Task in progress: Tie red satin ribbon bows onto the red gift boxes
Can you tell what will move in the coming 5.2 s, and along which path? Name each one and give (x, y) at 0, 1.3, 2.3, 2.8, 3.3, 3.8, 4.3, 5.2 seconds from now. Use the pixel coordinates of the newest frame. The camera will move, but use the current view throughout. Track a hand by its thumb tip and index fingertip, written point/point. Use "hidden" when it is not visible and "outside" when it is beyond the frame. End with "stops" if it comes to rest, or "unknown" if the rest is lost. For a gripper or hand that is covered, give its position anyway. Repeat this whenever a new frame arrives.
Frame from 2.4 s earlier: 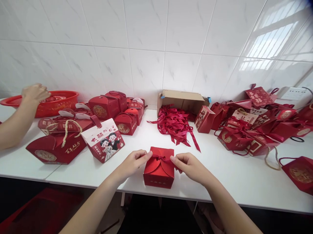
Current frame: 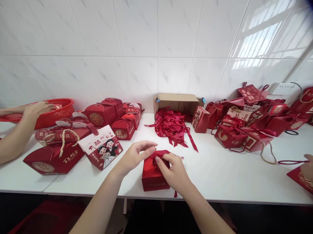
red hexagonal gift box with small gold text: (156, 174) (156, 179) (157, 178) (158, 177) (158, 178) (158, 179) (157, 180) (160, 182)
red satin ribbon: (160, 155) (157, 158) (158, 166) (159, 166) (159, 173) (156, 170) (160, 168) (164, 170)
left hand: (156, 147)/(159, 146) (156, 156)/(152, 154) (154, 161)/(158, 164) (154, 161)/(157, 164) (149, 157)/(150, 159) (158, 160)/(147, 164) (160, 166)/(143, 166) (162, 168)/(148, 170)
right hand: (157, 157)/(162, 169) (159, 160)/(155, 165) (169, 175)/(162, 157) (165, 158)/(157, 150) (166, 170)/(152, 173) (165, 164)/(166, 159) (169, 157)/(174, 153) (181, 219)/(165, 159)

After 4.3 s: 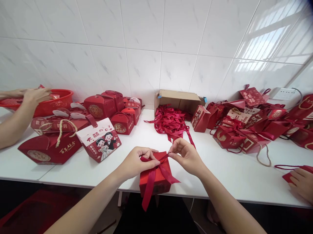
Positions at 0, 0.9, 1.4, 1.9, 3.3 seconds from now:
red hexagonal gift box with small gold text: (155, 175) (159, 177) (207, 151) (232, 138) (232, 140)
red satin ribbon: (159, 164) (163, 166) (209, 142) (234, 130) (233, 131)
red and white gift box with cartoon couple: (99, 140) (99, 140) (99, 140) (101, 140) (194, 119)
left hand: (159, 162)/(142, 161) (161, 164)/(146, 165) (121, 145)/(115, 140) (103, 136)/(95, 132) (150, 147)/(149, 135)
right hand: (168, 154)/(174, 150) (178, 214)/(164, 155) unknown

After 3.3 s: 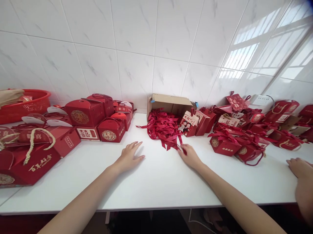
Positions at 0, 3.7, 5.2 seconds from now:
red gift box with gold rope handles: (24, 165) (24, 165) (161, 187)
red satin ribbon: (180, 144) (210, 217) (169, 183)
left hand: (144, 155)/(142, 143) outside (160, 177)/(168, 176)
right hand: (179, 150)/(179, 146) (234, 180)/(236, 179) (169, 180)/(177, 173)

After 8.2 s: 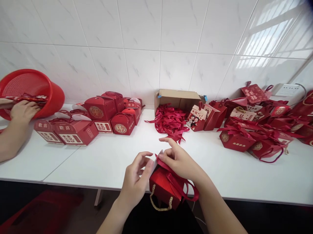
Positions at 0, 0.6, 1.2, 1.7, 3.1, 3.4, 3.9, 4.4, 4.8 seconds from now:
red gift box with gold rope handles: (167, 183) (169, 180) (166, 173) stops
red satin ribbon: (172, 175) (153, 165) (166, 166) (165, 163) (167, 163) (167, 165) (173, 139) (169, 132) (166, 162)
left hand: (152, 159)/(153, 157) (124, 156)/(123, 158) (140, 160)/(133, 173) (144, 177)/(149, 169) (154, 107)/(163, 107) (157, 107)/(165, 107) (169, 128)/(165, 115) (159, 120)/(156, 103) (119, 167)/(118, 155)
right hand: (161, 156)/(158, 142) (198, 173)/(196, 163) (191, 169)/(190, 169) (184, 179)/(176, 176) (201, 106)/(196, 108) (196, 108)/(190, 108) (179, 133)/(168, 134) (187, 134)/(174, 131) (215, 166)/(212, 164)

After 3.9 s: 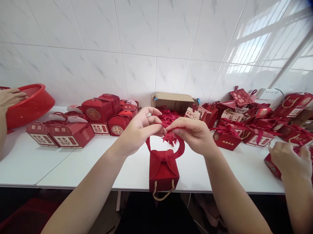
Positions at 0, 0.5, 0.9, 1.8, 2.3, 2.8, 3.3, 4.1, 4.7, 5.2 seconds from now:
red satin ribbon: (169, 135) (166, 130) (163, 161) (164, 161) (164, 161) (174, 155) (173, 158) (166, 157) (169, 151) (166, 154)
left hand: (165, 126)/(162, 115) (156, 119)/(154, 104) (117, 167)/(116, 155) (155, 158)/(144, 170) (149, 158)/(139, 168) (166, 155)/(163, 147) (166, 153)/(166, 139) (150, 158)/(147, 169) (174, 142)/(176, 138) (160, 158)/(161, 162)
right hand: (174, 130)/(164, 131) (181, 131)/(170, 128) (208, 162)/(205, 161) (176, 154)/(181, 168) (182, 159)/(185, 168) (177, 155)/(173, 153) (176, 157)/(174, 158) (167, 156)/(165, 162) (163, 162)/(161, 169) (165, 157)/(169, 158)

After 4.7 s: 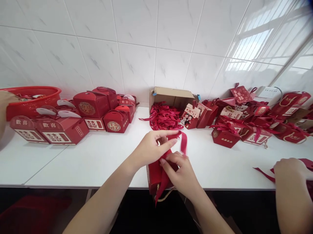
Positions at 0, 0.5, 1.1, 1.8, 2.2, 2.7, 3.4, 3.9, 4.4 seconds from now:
red satin ribbon: (169, 150) (166, 153) (164, 157) (165, 156) (164, 155) (165, 157) (161, 155) (162, 162) (162, 162)
left hand: (175, 140)/(177, 136) (159, 157)/(160, 161) (157, 157)/(159, 164) (161, 159)/(164, 156) (159, 155)/(162, 156) (156, 153)/(161, 154) (157, 150)/(159, 146) (154, 150)/(161, 150) (157, 161)/(157, 166)
right hand: (162, 161)/(160, 168) (164, 156)/(169, 157) (165, 159)/(161, 160) (165, 157)/(160, 156) (175, 161)/(171, 151) (168, 158)/(160, 149) (168, 167)/(156, 161) (175, 162)/(160, 171) (174, 162)/(160, 170)

